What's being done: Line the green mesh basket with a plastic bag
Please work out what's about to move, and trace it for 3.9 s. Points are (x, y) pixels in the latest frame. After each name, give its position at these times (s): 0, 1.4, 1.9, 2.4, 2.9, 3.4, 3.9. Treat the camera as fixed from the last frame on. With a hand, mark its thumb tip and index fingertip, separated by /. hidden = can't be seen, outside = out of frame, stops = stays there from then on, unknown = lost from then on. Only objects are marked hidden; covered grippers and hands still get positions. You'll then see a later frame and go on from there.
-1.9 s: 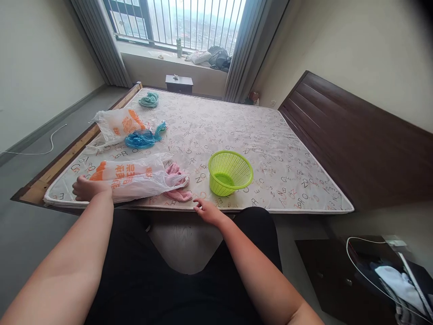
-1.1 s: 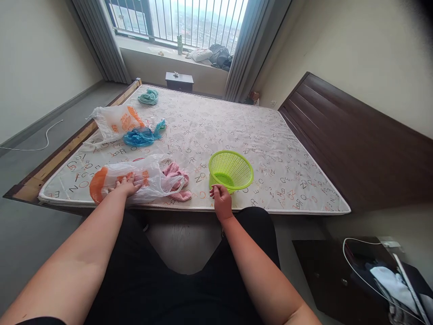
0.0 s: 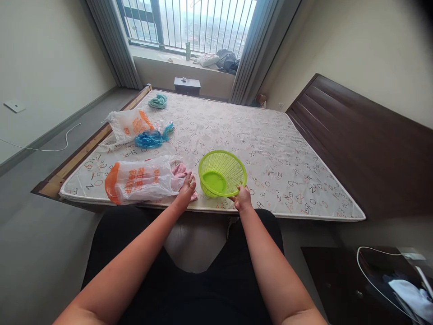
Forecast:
left hand: (195, 181)/(191, 171) (198, 189)/(189, 172) stops
right hand: (237, 187)/(238, 183) (230, 184)/(229, 182) stops

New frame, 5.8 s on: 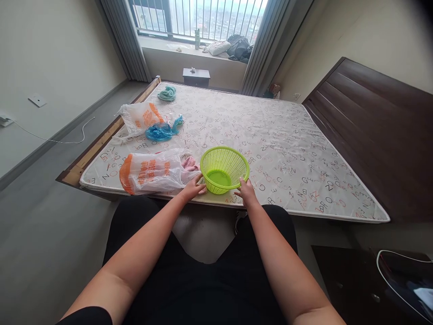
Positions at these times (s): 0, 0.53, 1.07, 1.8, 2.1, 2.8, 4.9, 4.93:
green mesh basket: (224, 170) (223, 170) (223, 169) (223, 171) (223, 170) (222, 170) (224, 179) (224, 179)
left hand: (208, 184)/(206, 173) (207, 185)/(206, 173) (198, 179)/(200, 174) (181, 188)/(177, 176) (183, 186)/(178, 179) (182, 185)/(179, 183) unknown

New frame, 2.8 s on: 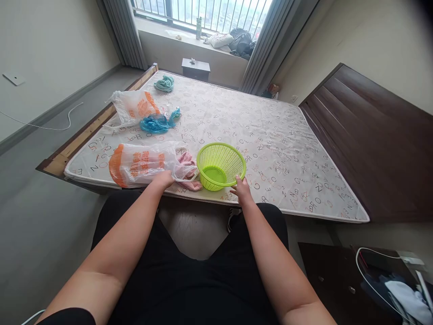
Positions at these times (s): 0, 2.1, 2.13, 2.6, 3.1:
green mesh basket: (220, 166) (222, 176) stops
white plastic bag with orange print: (147, 164) hidden hidden (223, 151) (228, 157)

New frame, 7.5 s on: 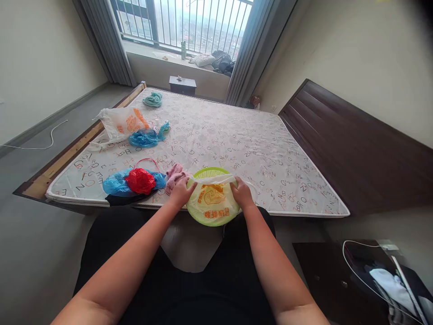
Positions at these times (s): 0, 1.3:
green mesh basket: (213, 196) (209, 207)
right hand: (231, 183)/(231, 175) (232, 180)/(230, 185)

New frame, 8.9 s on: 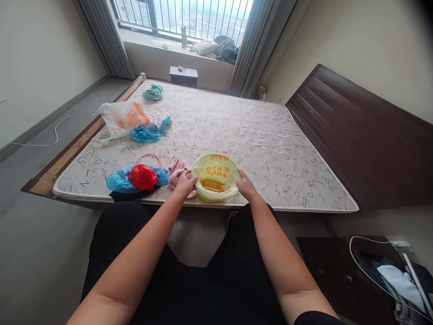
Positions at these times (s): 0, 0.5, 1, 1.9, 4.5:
left hand: (199, 176)/(193, 170) (202, 179)/(198, 173) (200, 183)/(201, 177) (220, 206)/(215, 207) (199, 189)/(192, 174)
right hand: (237, 179)/(236, 169) (211, 169)/(206, 156) (208, 161)/(203, 159) (235, 189)/(240, 172) (214, 170)/(216, 171)

